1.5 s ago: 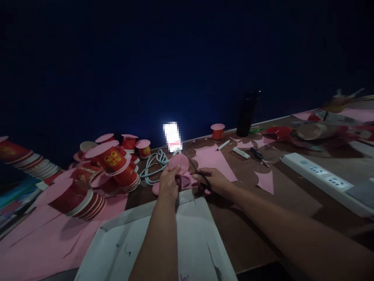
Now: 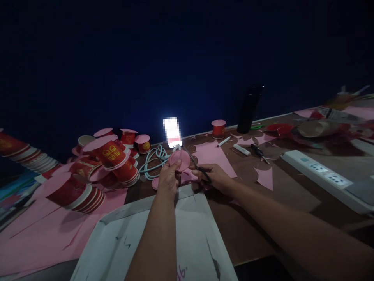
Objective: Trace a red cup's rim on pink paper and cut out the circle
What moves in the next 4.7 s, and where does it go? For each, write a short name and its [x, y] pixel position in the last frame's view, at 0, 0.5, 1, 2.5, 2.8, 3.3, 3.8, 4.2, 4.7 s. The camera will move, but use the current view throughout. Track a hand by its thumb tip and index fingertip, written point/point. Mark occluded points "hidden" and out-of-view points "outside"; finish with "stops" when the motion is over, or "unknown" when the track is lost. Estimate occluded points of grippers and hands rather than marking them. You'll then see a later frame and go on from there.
right hand: [192, 173]/[189, 168] [192, 172]/[190, 168] [192, 173]/[189, 168] [194, 170]/[197, 165] [196, 169]/[196, 161] [197, 172]/[192, 158] [197, 168]/[194, 161] [195, 171]/[192, 167] [195, 171]/[192, 165]

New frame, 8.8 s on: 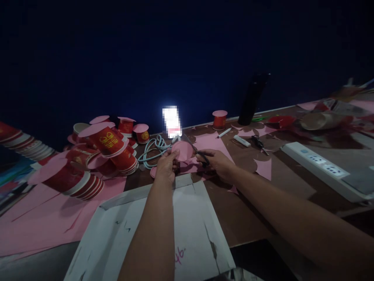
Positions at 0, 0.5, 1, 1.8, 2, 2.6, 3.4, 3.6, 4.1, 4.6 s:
pink paper circle: [182, 151] [176, 147] stops

